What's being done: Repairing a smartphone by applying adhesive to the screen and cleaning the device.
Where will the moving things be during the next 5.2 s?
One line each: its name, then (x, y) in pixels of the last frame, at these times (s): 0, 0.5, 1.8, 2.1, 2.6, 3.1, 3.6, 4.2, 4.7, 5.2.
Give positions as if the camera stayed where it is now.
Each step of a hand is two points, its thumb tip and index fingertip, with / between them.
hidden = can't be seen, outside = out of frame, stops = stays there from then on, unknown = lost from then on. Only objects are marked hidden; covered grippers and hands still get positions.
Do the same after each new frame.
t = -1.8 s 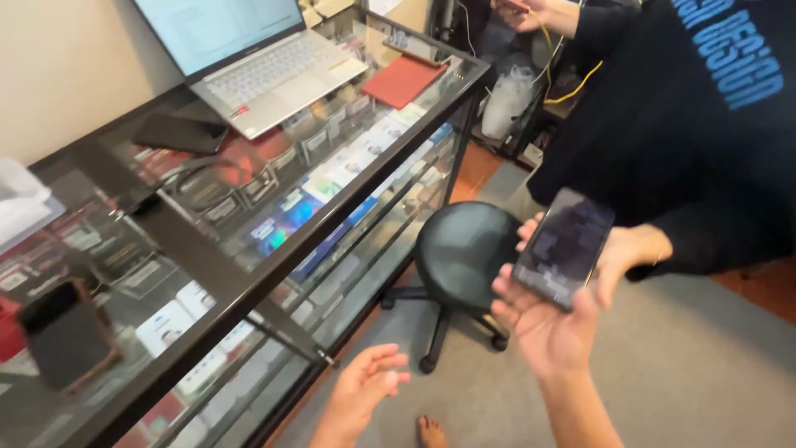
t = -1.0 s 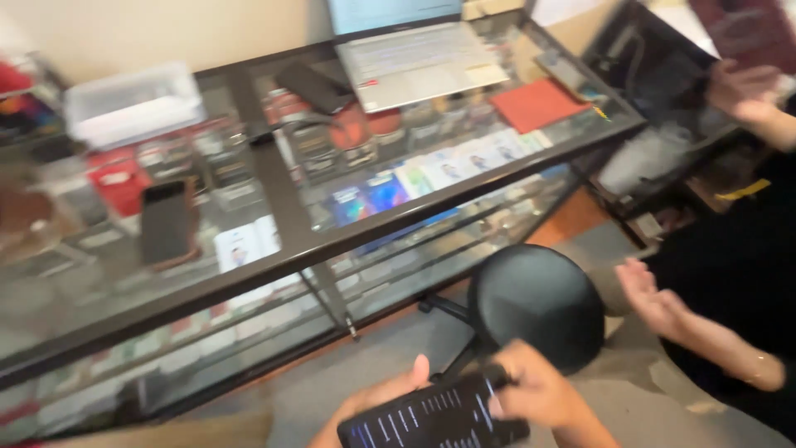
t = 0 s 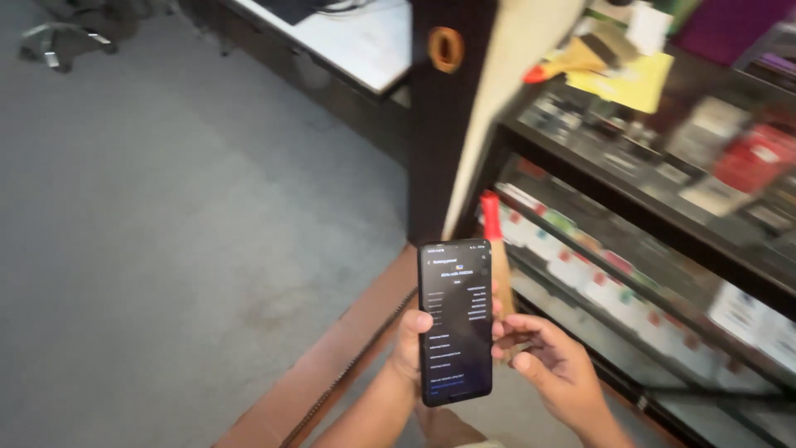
black smartphone: (456, 321) (276, 178) outside outside outside outside outside outside outside outside
left hand: (424, 315)/(491, 283) (246, 169)/(305, 145) outside outside outside outside outside outside outside outside
right hand: (518, 359)/(508, 323) (337, 206)/(332, 192) outside outside outside outside outside outside outside outside

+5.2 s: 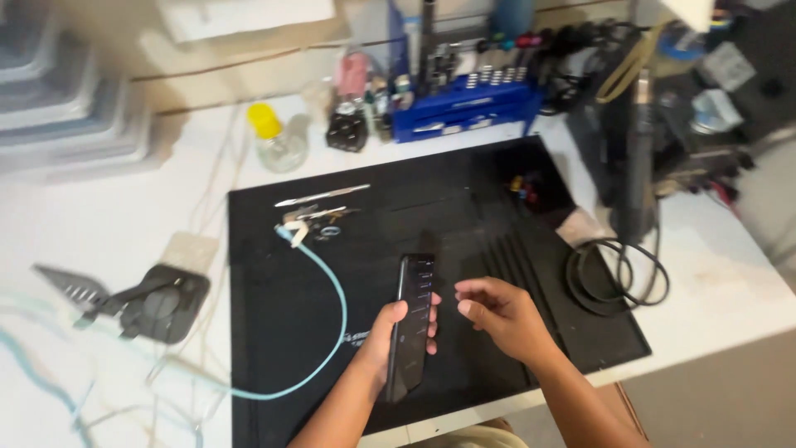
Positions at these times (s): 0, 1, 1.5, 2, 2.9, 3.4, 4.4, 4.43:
black smartphone: (412, 324) (363, 300) (290, 295) (270, 278) (257, 273) (305, 273) (316, 273) (316, 273)
clear container with pink contents: (352, 72) (352, 72) (352, 72) (352, 72) (352, 72) (352, 72) (323, 82) (322, 83)
left hand: (400, 305)/(435, 301) (375, 287)/(362, 278) (299, 274)/(304, 273) (271, 256)/(295, 249) (245, 247)/(284, 243) (298, 248)/(326, 249) (307, 251)/(341, 247) (306, 251)/(341, 247)
right hand: (463, 305)/(458, 290) (368, 209)/(368, 176) (329, 94)/(339, 81) (347, 76)/(363, 79) (359, 62)/(363, 53) (352, 248)/(355, 237) (324, 78)/(323, 62) (320, 76)/(318, 59)

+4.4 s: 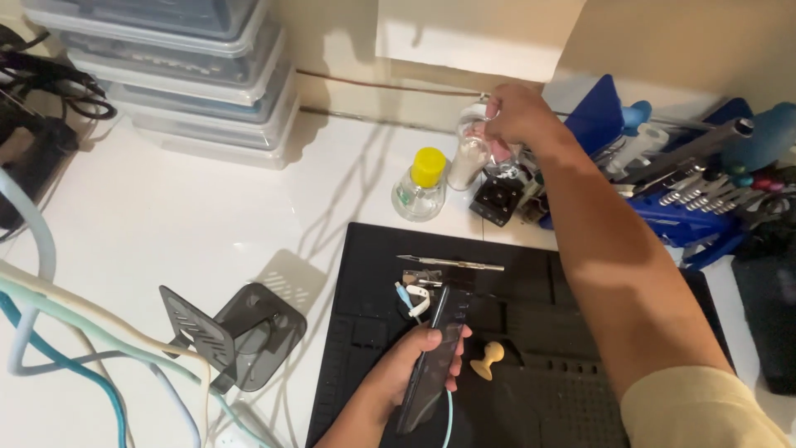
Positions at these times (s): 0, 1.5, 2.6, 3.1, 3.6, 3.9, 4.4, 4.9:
black smartphone: (434, 358) (484, 430) outside outside outside (556, 446) outside outside
adhesive tube: hidden outside outside outside outside (635, 441) outside outside
small white tube cap: hidden (581, 405) (589, 437) (587, 438) hidden hidden hidden hidden
clear container with pink contents: (489, 134) (362, 153) stops
left hand: (435, 332)/(465, 333) (475, 396)/(530, 415) outside (554, 440)/outside (553, 440)/(576, 441) outside/(565, 416) outside/(585, 427) outside/(585, 424)
right hand: (490, 127)/(495, 109) (598, 437)/(573, 444) (608, 435)/(612, 441) (608, 444)/(607, 438) outside/(570, 418) (635, 439)/(625, 426) outside/(657, 445) outside

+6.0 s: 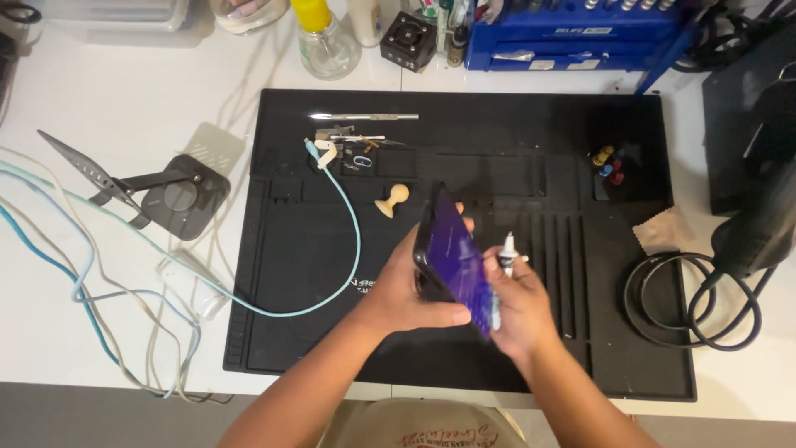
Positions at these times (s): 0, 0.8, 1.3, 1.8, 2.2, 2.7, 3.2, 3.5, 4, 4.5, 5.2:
black smartphone: (453, 259) (465, 258) (481, 257) (496, 266) (501, 269) (507, 254) (503, 252) (501, 241) (498, 270) (502, 296) (480, 310)
adhesive tube: (504, 271) (499, 281) (507, 281) (515, 297) (521, 298) (526, 278) (541, 270) (543, 264) (552, 290) (586, 323) (563, 359)
left hand: (466, 320)/(457, 218) (485, 289)/(461, 225) (492, 306)/(473, 231) (506, 312)/(493, 240) (509, 309)/(498, 238) (496, 284)/(496, 223) (501, 276)/(500, 213) (498, 274)/(500, 217) (507, 290)/(513, 240) (524, 283)/(538, 278) (504, 306)/(532, 295)
right hand: (488, 262)/(484, 259) (469, 311)/(471, 258) (475, 315)/(476, 250) (483, 318)/(484, 250) (489, 318)/(494, 249) (497, 301)/(514, 244) (499, 287)/(515, 238) (491, 286)/(509, 238) (522, 302)/(537, 262) (566, 310)/(577, 276) (556, 336)/(571, 311)

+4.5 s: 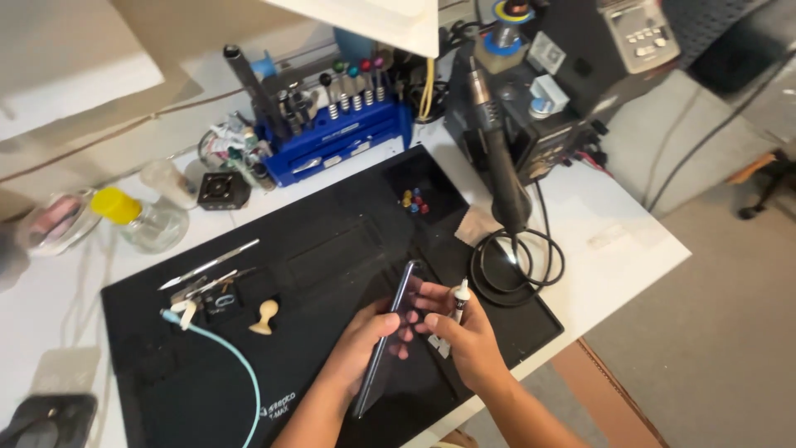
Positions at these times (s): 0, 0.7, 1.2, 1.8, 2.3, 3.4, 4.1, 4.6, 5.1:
black smartphone: (387, 339) (373, 362) (413, 364) (420, 372) (419, 374) (403, 361) (379, 378) (371, 340) (362, 339)
adhesive tube: (451, 319) (447, 357) (466, 368) (470, 378) (471, 381) (467, 341) (437, 395) (416, 387) (431, 367)
left hand: (391, 318)/(408, 306) (382, 345)/(407, 323) (412, 406)/(431, 323) (414, 412)/(442, 330) (410, 415)/(441, 331) (401, 377)/(426, 327) (365, 422)/(404, 330) (372, 349)/(374, 296) (355, 356)/(355, 312)
right hand: (431, 318)/(427, 288) (428, 343)/(434, 317) (428, 380)/(454, 326) (429, 395)/(466, 354) (424, 396)/(466, 347) (419, 351)/(456, 313) (370, 412)/(435, 371) (373, 417)/(403, 357) (394, 410)/(414, 341)

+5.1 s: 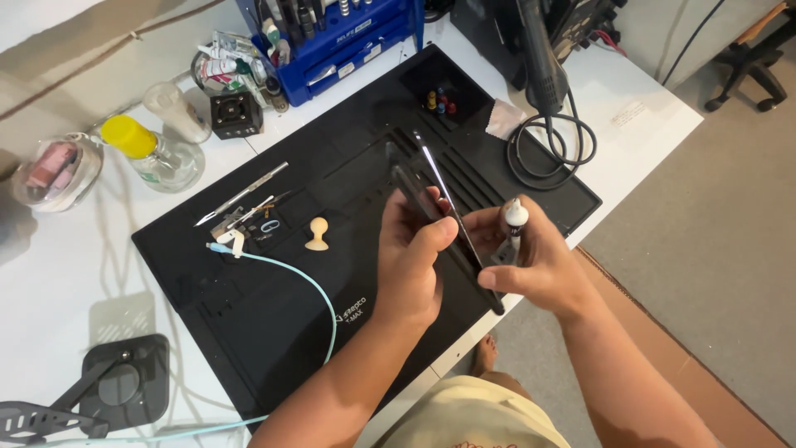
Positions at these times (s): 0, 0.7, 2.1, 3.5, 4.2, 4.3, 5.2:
black smartphone: (442, 218) (439, 244) (415, 130) (410, 257) (405, 278) (405, 275) (412, 272)
adhesive tube: (511, 233) (509, 263) outside (454, 192) (446, 216) (447, 215) (464, 221)
left hand: (446, 228)/(430, 194) (408, 247)/(457, 213) (377, 113)/(419, 93) (396, 221)/(435, 225) (394, 228)/(404, 232) (401, 224)/(398, 220) (410, 305)/(405, 240)
right hand: (485, 274)/(486, 217) (493, 289)/(504, 259) outside (442, 196)/(430, 182) (434, 222)/(431, 215) (435, 222)/(431, 214) (449, 236)/(446, 224)

